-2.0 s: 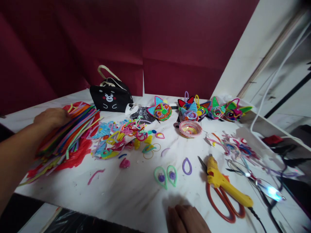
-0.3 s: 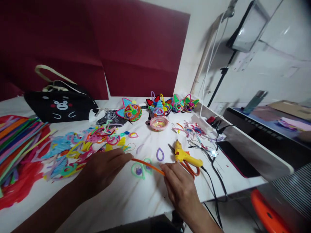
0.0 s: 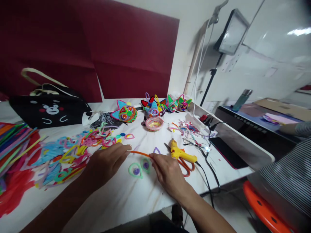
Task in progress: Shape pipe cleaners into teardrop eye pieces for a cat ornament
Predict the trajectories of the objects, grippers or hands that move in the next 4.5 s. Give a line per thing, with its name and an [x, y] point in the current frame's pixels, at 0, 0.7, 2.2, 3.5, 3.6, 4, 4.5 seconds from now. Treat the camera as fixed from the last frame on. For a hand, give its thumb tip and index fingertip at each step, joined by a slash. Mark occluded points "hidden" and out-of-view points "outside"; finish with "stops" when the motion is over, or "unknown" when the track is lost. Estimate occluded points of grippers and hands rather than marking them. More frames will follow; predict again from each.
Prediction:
long orange pipe cleaner: [133, 152] [138, 157] [135, 163] [132, 164] [131, 165] [124, 188] [132, 188]
left hand: [127, 154]/[132, 150] [133, 155]/[135, 157] [136, 164]/[145, 155] [139, 161]/[146, 158] [140, 160]/[145, 159] [141, 159]/[142, 163] [141, 158]/[142, 163]
right hand: [153, 161]/[148, 158] [147, 163]/[145, 168] [142, 156]/[144, 158] [149, 159]/[146, 158] [149, 159]/[146, 159] stops

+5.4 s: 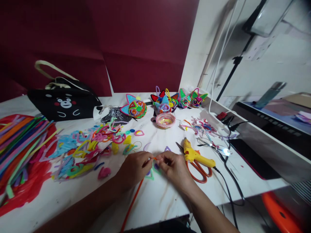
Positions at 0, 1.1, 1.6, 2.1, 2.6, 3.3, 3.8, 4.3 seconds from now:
long orange pipe cleaner: [136, 194] [142, 194] [142, 195] [142, 196] [141, 197] [143, 196] [144, 198] [142, 199]

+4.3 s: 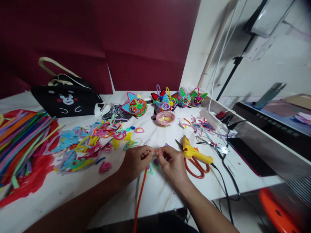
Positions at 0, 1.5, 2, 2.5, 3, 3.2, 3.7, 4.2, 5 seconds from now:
long orange pipe cleaner: [141, 192] [141, 199] stops
left hand: [152, 153]/[153, 155] [151, 158]/[155, 158] [150, 161]/[155, 162] [150, 160]/[156, 162] [148, 162]/[156, 161] [149, 161]/[155, 161] [151, 161]/[155, 161] stops
right hand: [158, 153]/[156, 156] [162, 155]/[159, 156] [162, 157]/[157, 157] [163, 158]/[157, 158] [163, 158]/[158, 157] [162, 158]/[157, 158] [165, 160]/[157, 159] stops

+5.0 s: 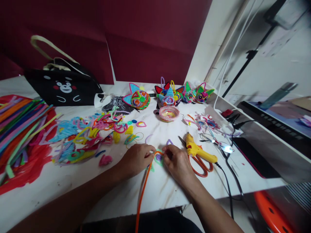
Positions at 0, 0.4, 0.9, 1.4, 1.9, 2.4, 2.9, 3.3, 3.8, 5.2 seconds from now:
left hand: [153, 155]/[156, 155] [153, 154]/[151, 161] [152, 156]/[152, 161] [151, 157]/[153, 162] [152, 157]/[152, 162] [151, 158]/[151, 162] [151, 158]/[152, 162] [151, 156]/[152, 161] [154, 158]/[155, 163] [154, 157]/[153, 161]
right hand: [167, 157]/[162, 152] [166, 156]/[162, 152] [165, 156]/[162, 153] [166, 157]/[162, 154] [166, 156]/[163, 153] [166, 156]/[164, 152] [166, 156]/[164, 153] [162, 155]/[160, 156] [164, 153]/[161, 156] [166, 157]/[163, 159]

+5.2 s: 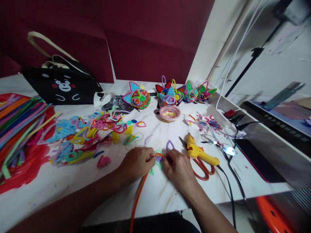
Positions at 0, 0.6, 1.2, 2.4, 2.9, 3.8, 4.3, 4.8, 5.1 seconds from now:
long orange pipe cleaner: [138, 193] [141, 193] [143, 195] [145, 197] [144, 196] [145, 197] [149, 184] [146, 193] [144, 198]
left hand: [154, 159]/[153, 163] [152, 158]/[160, 154] [153, 156]/[159, 157] [152, 157]/[157, 156] unknown
right hand: [166, 158]/[163, 160] [165, 159]/[163, 160] [166, 159]/[164, 160] [164, 156]/[164, 158] [164, 156]/[163, 157] [165, 158]/[162, 159] [142, 220]/[134, 210] [163, 184]/[154, 176] [167, 165]/[161, 159]

